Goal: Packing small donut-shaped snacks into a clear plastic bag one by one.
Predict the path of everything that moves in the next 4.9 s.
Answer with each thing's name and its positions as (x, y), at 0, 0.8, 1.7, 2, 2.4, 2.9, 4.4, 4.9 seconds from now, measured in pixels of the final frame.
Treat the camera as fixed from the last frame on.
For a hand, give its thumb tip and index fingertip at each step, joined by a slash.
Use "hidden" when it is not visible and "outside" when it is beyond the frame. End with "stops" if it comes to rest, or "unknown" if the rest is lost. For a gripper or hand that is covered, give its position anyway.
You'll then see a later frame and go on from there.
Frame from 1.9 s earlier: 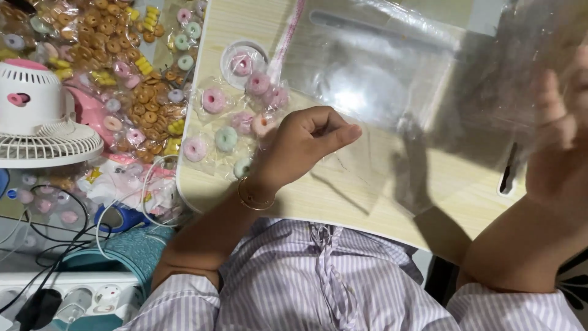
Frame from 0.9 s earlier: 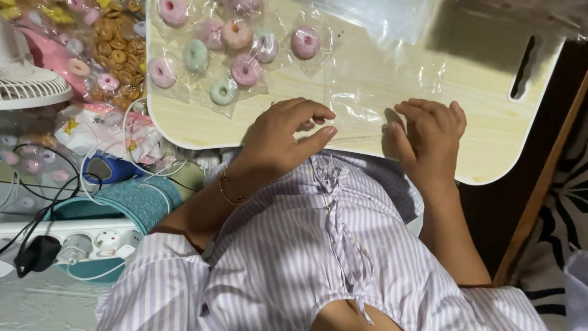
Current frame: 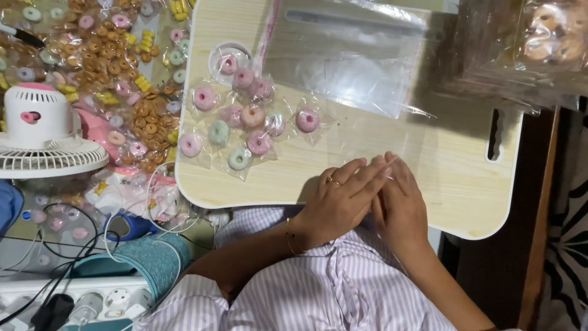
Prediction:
clear plastic bag: (383, 161) (390, 151) (388, 150) (387, 149) (386, 148) (385, 148) (376, 129) (382, 126)
wrapped pink donut snack: (307, 120) (307, 120) (388, 135) (392, 192) (372, 153) (374, 124) (387, 73) (396, 65)
left hand: (374, 190)/(391, 174) (364, 185)/(384, 169) (366, 183)/(372, 183) (362, 181)/(384, 160) (363, 178)/(385, 158) (365, 180)/(393, 160) (344, 119)/(343, 87) (342, 118)/(341, 87)
right hand: (376, 187)/(383, 158) (369, 206)/(365, 182) (375, 145)/(397, 121) (400, 206)/(395, 191) (374, 187)/(373, 170) (372, 160)/(369, 125) (377, 110)/(374, 79) (370, 99)/(383, 72)

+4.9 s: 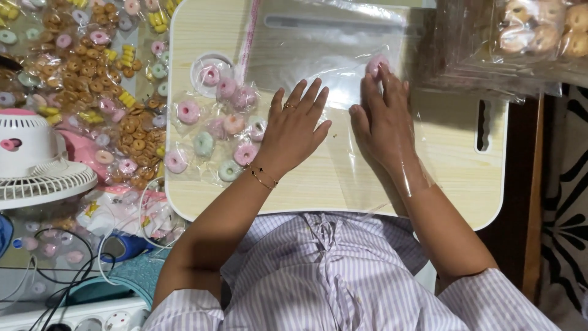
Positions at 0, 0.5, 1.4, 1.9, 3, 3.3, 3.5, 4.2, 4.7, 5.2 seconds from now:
clear plastic bag: (369, 127) (369, 126) (371, 125) (383, 139) (364, 131) stops
wrapped pink donut snack: (245, 154) (245, 154) (245, 154) (245, 154) (245, 154) (248, 156) (249, 159) (313, 170) (359, 195) (365, 199)
left hand: (329, 122)/(326, 91) (327, 125)/(328, 88) (323, 124)/(325, 96) (326, 125)/(335, 100) (192, 140)/(187, 116) (240, 161)/(226, 145) (251, 169)/(233, 153) (314, 180)/(311, 165) (357, 205)/(357, 186) (361, 208)/(352, 203)
right hand: (355, 102)/(365, 74) (347, 111)/(367, 75) (352, 134)/(370, 97) (392, 203)/(387, 159) (454, 145)/(458, 162) (453, 145)/(456, 162) (453, 147)/(454, 164) (467, 157)/(468, 155) (365, 203)/(368, 193) (366, 206)/(370, 200)

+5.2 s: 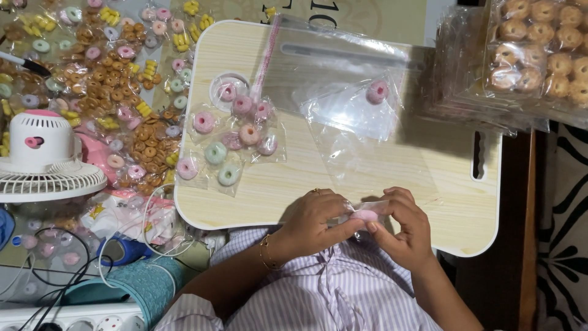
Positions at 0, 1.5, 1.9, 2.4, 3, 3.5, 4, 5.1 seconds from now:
clear plastic bag: (366, 152) (367, 148) (367, 149) (359, 141) (353, 140) (359, 134) stops
wrapped pink donut snack: (365, 216) (461, 182) (394, 212) hidden hidden hidden hidden hidden
left hand: (360, 223)/(352, 219) (369, 205)/(360, 208) (377, 203)/(371, 202) (384, 200)/(374, 197) (333, 135)/(333, 126) (325, 123)/(324, 117) (334, 132)/(334, 126) (335, 136)/(335, 130)
right hand: (365, 222)/(369, 217) (453, 190)/(463, 184) (393, 229)/(397, 215) (355, 207)/(348, 172) (345, 168)/(339, 140) (348, 161)/(347, 137) stops

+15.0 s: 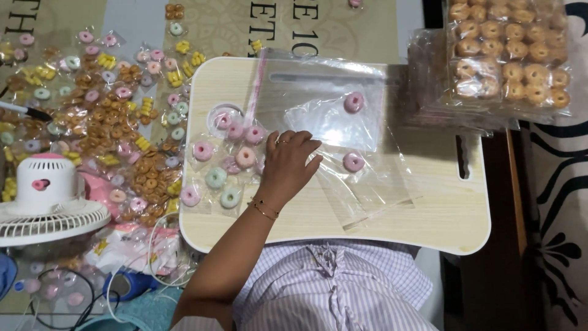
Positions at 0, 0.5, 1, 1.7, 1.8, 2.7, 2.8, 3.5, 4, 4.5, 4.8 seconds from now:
wrapped pink donut snack: (354, 102) (354, 102) (354, 102) (354, 102) (354, 102) (354, 102) (354, 102) (354, 102) (341, 113) (344, 113) (341, 106)
wrapped pink donut snack: (354, 162) (354, 162) (354, 162) (354, 162) (354, 162) (320, 143) (318, 142) (323, 127) stops
left hand: (317, 159)/(318, 145) (318, 160)/(318, 145) (318, 160)/(318, 146) (321, 153)/(318, 149) (321, 150)/(318, 145) (309, 148)/(313, 137) (309, 148)/(313, 137) (306, 149)/(314, 137) stops

